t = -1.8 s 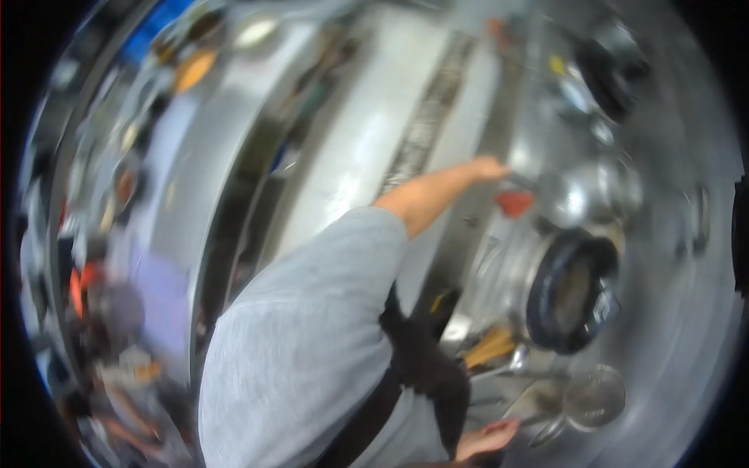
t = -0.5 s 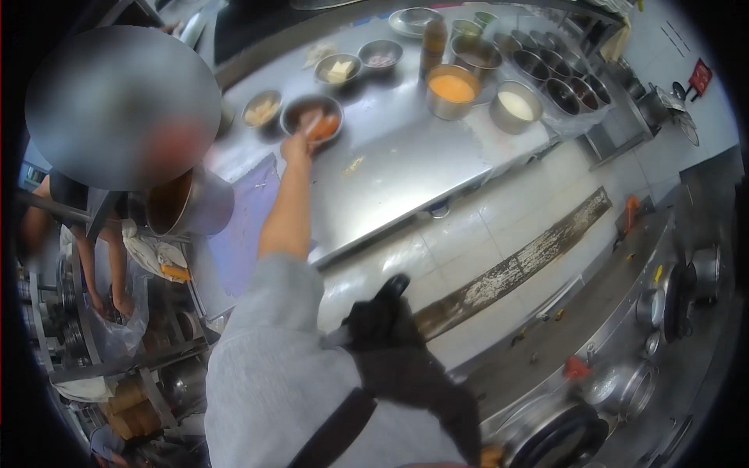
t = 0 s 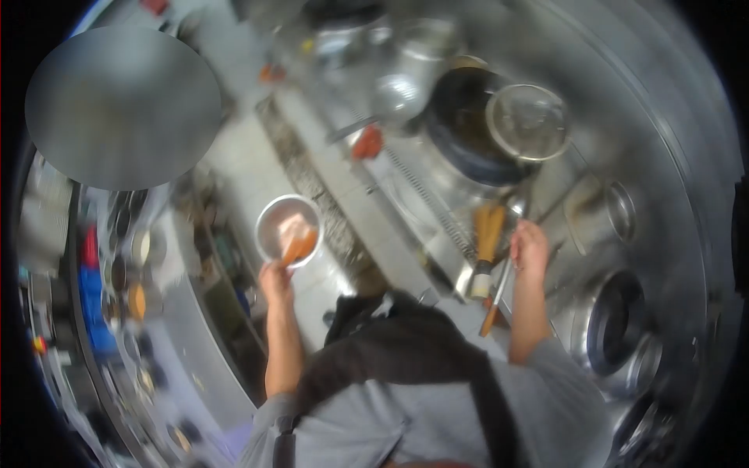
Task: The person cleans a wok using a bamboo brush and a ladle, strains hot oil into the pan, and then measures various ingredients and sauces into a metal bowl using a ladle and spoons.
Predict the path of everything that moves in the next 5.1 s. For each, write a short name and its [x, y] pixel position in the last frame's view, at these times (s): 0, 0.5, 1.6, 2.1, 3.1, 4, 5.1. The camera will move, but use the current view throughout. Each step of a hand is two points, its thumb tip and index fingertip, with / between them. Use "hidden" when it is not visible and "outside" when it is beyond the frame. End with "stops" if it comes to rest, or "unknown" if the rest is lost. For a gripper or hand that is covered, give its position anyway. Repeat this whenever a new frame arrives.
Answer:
wire mesh strainer: [527, 122] [490, 131] stops
steel mixing bowl: [288, 230] [475, 88] [298, 296] [231, 358] [150, 364] stops
pink meat pieces: [294, 233] [472, 122] [484, 123] stops
left hand: [278, 259]/[275, 255] [464, 98]/[462, 93] [287, 321]/[287, 319] [229, 393]/[229, 394] [251, 454]/[246, 451] [243, 425]/[239, 421] [256, 423]/[251, 426]
right hand: [522, 222]/[519, 220] [508, 237]/[504, 233] [494, 221]/[482, 223] [361, 310]/[365, 305] [315, 306]/[322, 306] [306, 338]/[309, 332] [282, 331]/[283, 324]

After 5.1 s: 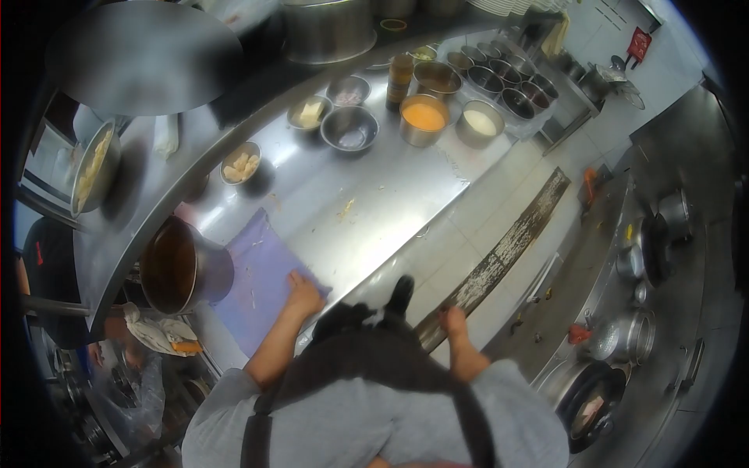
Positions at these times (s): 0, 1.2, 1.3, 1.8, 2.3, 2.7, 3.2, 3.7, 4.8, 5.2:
left hand: [324, 293]/[310, 281] [321, 289]/[301, 276] [314, 284]/[297, 272] [338, 226]/[335, 197] [113, 300]/[110, 286] [99, 202]/[93, 200] [107, 210]/[101, 207] [220, 183]/[213, 181] [182, 165]/[178, 167] [172, 156]/[167, 157]
right hand: [439, 310]/[443, 307] [450, 312]/[455, 313] [473, 298]/[475, 297] [343, 280]/[361, 237] [477, 349]/[481, 348] [435, 319]/[441, 316] [429, 330]/[433, 326] [439, 328]/[444, 325] [435, 327]/[440, 323] [443, 340]/[448, 338]

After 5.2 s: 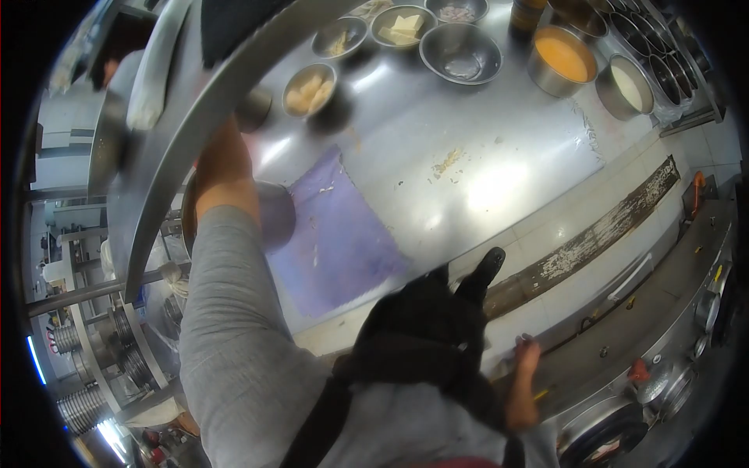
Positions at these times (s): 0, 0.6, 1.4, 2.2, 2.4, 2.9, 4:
steel bowl with ginger strips and black beans: [339, 39] [339, 39] [325, 48] [561, 93] [623, 63] [646, 48] [659, 53]
left hand: [220, 87]/[215, 88] [227, 61]/[222, 62] [335, 63]/[319, 66] [525, 85]/[522, 94] [591, 43]/[589, 46] [624, 37]/[625, 39] [655, 67]/[655, 65]
right hand: [519, 335]/[524, 332] [522, 323]/[527, 320] [559, 341]/[563, 338] [648, 208]/[648, 205] [682, 188]/[679, 190] [648, 6]/[644, 6] outside

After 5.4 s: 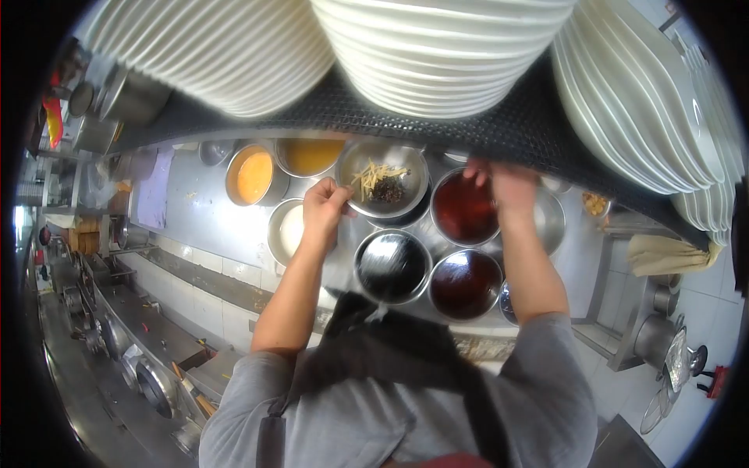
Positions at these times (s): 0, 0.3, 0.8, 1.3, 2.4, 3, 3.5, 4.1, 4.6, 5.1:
steel bowl with ginger strips and black beans: [382, 178] [349, 194] [338, 200] [341, 198] [407, 199] [411, 202] [412, 201] [414, 202] [456, 203] [402, 224]
steel seasoning spoon: [451, 161] hidden hidden hidden hidden hidden hidden hidden [515, 186] [564, 174]
left hand: [348, 185]/[341, 196] [317, 207]/[310, 219] [307, 214]/[301, 225] [309, 211]/[304, 222] [371, 205]/[361, 213] [376, 205]/[364, 214] [377, 204]/[367, 211] [380, 204]/[368, 212] [420, 201]/[410, 207] [366, 231]/[360, 236]
right hand: [489, 144]/[479, 150] [441, 127]/[449, 112] [441, 130]/[450, 121] [439, 126]/[444, 123] [600, 188]/[592, 189] [575, 171]/[568, 178] [575, 173]/[567, 177] [593, 188]/[584, 189] [587, 211]/[579, 206] [587, 170]/[586, 166]

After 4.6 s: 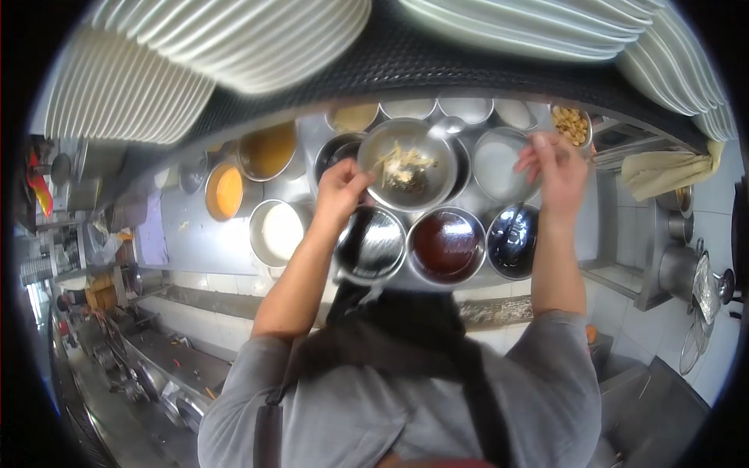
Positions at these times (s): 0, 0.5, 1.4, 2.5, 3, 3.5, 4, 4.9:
steel bowl with ginger strips and black beans: [407, 164] [359, 198] [334, 227] [463, 234] [480, 255] [420, 225] [277, 255] [186, 229]
steel seasoning spoon: [459, 129] [522, 106] [513, 91] stops
small steel sauce ladle: [516, 226] [516, 226] [516, 226] [567, 275] [516, 262] [532, 243] [516, 235] hidden
left hand: [370, 171]/[361, 180] [326, 213]/[321, 220] [303, 246]/[295, 256] [432, 227]/[420, 231] [449, 245]/[438, 248] [382, 231]/[381, 231] [254, 272]/[251, 282] [184, 249]/[184, 254]
right hand: [547, 134]/[539, 132] [546, 95]/[545, 92] [547, 187]/[545, 188] [603, 316]/[599, 308] [554, 302]/[550, 294] [558, 231]/[553, 234] [531, 209]/[534, 199] [315, 319]/[314, 305]

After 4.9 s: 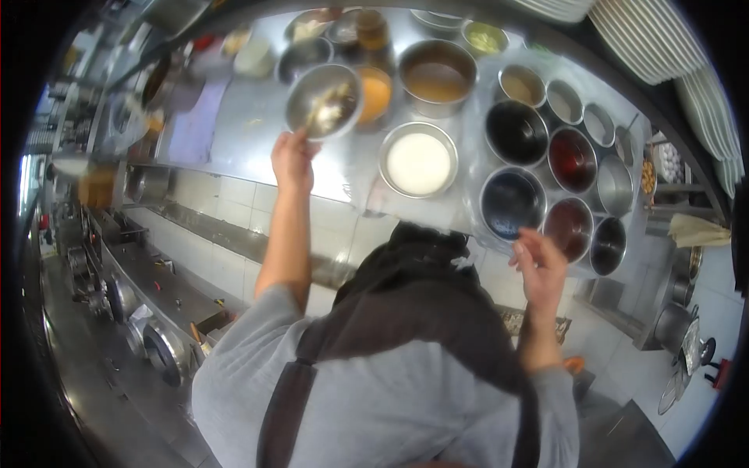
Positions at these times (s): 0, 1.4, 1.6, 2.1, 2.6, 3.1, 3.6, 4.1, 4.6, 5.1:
steel bowl with ginger strips and black beans: [324, 102] [305, 84] [361, 103] [605, 288] [631, 307] [637, 298] [638, 292] [537, 359] [476, 323] [357, 399]
left hand: [306, 126]/[302, 132] [291, 102]/[291, 99] [332, 118]/[331, 115] [587, 269]/[582, 269] [652, 172]/[656, 170] [648, 164]/[648, 164] [659, 280]/[662, 286] [562, 335]/[565, 330] [480, 294]/[486, 290] [367, 390]/[368, 390]
right hand: [518, 247]/[520, 233] [457, 285]/[462, 278] [461, 286]/[468, 275] [573, 314]/[585, 313] [613, 325]/[621, 327] [622, 317]/[630, 318] [621, 316]/[628, 315] [500, 378]/[512, 382] [451, 402]/[462, 401] [280, 409]/[283, 410]

